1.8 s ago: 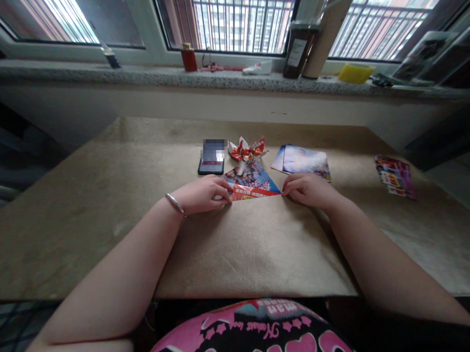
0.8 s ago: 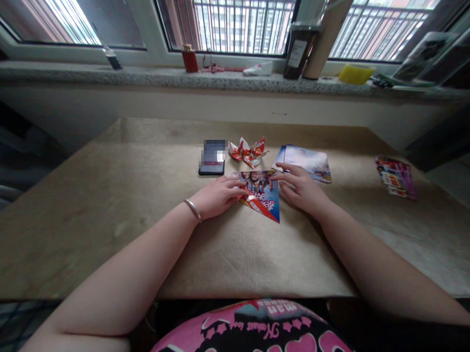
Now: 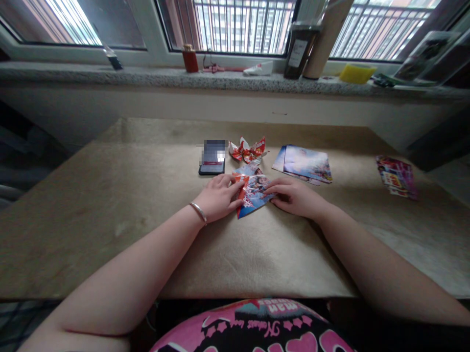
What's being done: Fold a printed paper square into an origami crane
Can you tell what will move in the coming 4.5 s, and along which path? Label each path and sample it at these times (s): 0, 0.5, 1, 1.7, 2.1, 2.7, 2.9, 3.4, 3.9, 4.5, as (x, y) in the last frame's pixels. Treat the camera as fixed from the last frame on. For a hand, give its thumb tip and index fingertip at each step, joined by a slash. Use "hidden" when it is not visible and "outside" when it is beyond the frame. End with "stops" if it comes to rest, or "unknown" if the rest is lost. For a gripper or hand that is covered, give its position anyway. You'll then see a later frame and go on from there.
colorful printed origami paper square: (253, 192) (256, 192) (263, 188) (270, 189) (273, 189) (274, 189) (274, 188) (275, 188) (269, 187) (265, 190)
left hand: (244, 202)/(245, 183) (244, 210)/(249, 190) (247, 200)/(249, 198) (244, 215)/(259, 195) (252, 223)/(258, 194) (252, 218)/(258, 195) (251, 218)/(260, 197) (250, 218)/(259, 198) (252, 217)/(260, 197) (246, 210)/(256, 201)
right hand: (274, 200)/(264, 197) (275, 202)/(272, 205) (274, 201)/(277, 204) (276, 190)/(277, 194) (277, 188)/(281, 192) (280, 188)/(286, 190) (281, 186)/(286, 189) (281, 184)/(285, 186) (270, 191)/(270, 189) (263, 193)/(267, 194)

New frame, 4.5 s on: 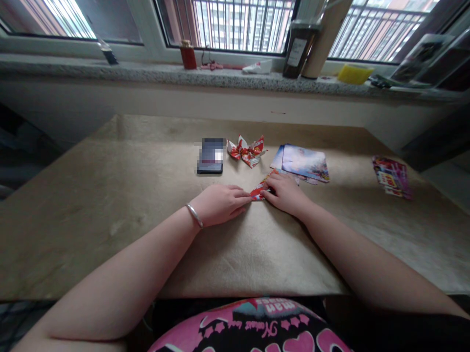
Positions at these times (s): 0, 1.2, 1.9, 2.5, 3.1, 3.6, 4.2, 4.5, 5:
left hand: (244, 208)/(255, 200) (247, 205)/(251, 203) (244, 205)/(249, 202) (241, 203)/(245, 203) (244, 201)/(246, 203) (244, 202)/(252, 201) (241, 202)/(250, 203) (239, 202)/(248, 204) (237, 202)/(243, 204)
right hand: (262, 192)/(265, 193) (262, 192)/(265, 192) (261, 191)/(265, 191) (255, 195)/(259, 196) (254, 194)/(259, 196) (255, 194)/(258, 195) (255, 195)/(258, 195) (254, 196)/(258, 195) (254, 198)/(248, 201)

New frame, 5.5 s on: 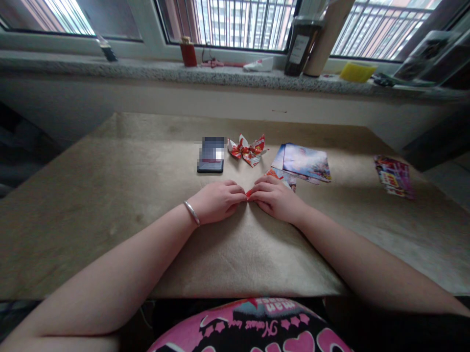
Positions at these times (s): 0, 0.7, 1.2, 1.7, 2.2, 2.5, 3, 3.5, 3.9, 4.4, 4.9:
right hand: (255, 200)/(247, 203) (257, 200)/(248, 204) (255, 200)/(245, 202) (262, 200)/(252, 202) (262, 199)/(251, 202) (258, 197)/(249, 198) (261, 198)/(254, 200) (262, 198)/(256, 199) (265, 197)/(261, 200) (268, 197)/(264, 201) (277, 195)/(273, 200)

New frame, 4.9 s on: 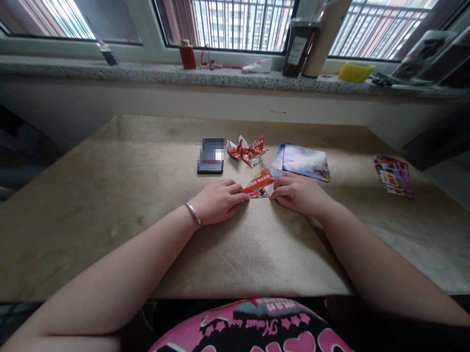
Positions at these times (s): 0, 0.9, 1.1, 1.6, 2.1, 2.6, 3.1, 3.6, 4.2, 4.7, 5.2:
left hand: (240, 204)/(248, 199) (237, 201)/(247, 199) (238, 201)/(247, 199) (237, 201)/(246, 199) (237, 201)/(246, 199) (237, 201)/(246, 199) (238, 201)/(247, 199) (243, 201)/(249, 198) (237, 201)/(243, 201) (233, 201)/(235, 204) (236, 199)/(237, 202)
right hand: (276, 196)/(272, 200) (281, 193)/(276, 197) (284, 192)/(279, 197) (287, 192)/(282, 197) (291, 191)/(285, 197) (292, 191)/(286, 196) (295, 188)/(290, 192) (267, 198)/(256, 198) (261, 201)/(249, 197) (270, 197)/(260, 199) (266, 194)/(266, 181)

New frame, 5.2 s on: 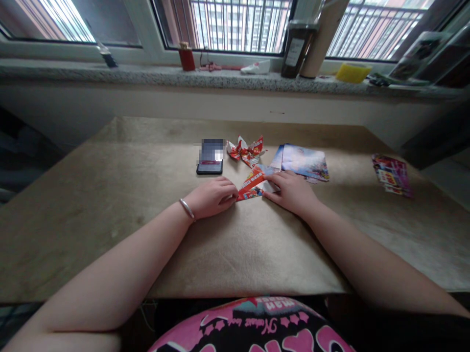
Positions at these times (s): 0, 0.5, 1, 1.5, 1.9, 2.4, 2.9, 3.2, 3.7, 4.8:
colorful printed origami paper square: (257, 182) (251, 189) (252, 192) (251, 194) (251, 194) (253, 197) (252, 198) (252, 200) (250, 196) (250, 195)
left hand: (235, 199)/(236, 201) (242, 209)/(248, 187) (245, 215)/(249, 191) (247, 212)/(248, 187) (247, 209)/(250, 188) (248, 216)/(248, 180) (246, 216)/(248, 176) (243, 214)/(249, 196) (236, 196)/(235, 193) (246, 215)/(256, 202)
right hand: (264, 193)/(264, 181) (260, 196)/(257, 176) (259, 198)/(258, 173) (264, 191)/(260, 173) (268, 187)/(262, 173) (266, 200)/(263, 197) (265, 204)/(257, 194) (265, 202)/(257, 194) (268, 199)/(260, 192) (270, 207)/(264, 197)

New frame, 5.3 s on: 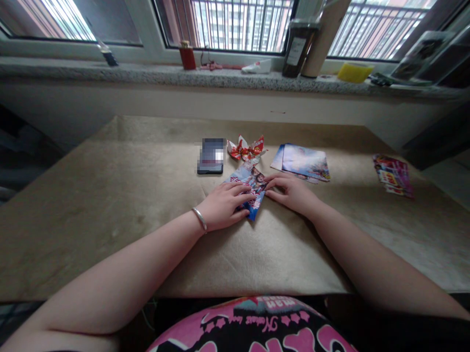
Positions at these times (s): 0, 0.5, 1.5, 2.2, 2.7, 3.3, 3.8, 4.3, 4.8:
left hand: (250, 213)/(257, 198) (251, 211)/(257, 197) (252, 214)/(258, 198) (252, 218)/(256, 195) (251, 217)/(255, 194) (251, 217)/(262, 193) (250, 217)/(264, 196) (252, 211)/(257, 195) (244, 213)/(252, 180)
right hand: (266, 192)/(265, 193) (267, 185)/(268, 184) (270, 180)/(272, 172) (267, 185)/(274, 187) (264, 183)/(272, 183) (262, 187)/(268, 184) (260, 185)/(265, 172) (265, 186)/(270, 174) (262, 191)/(264, 183)

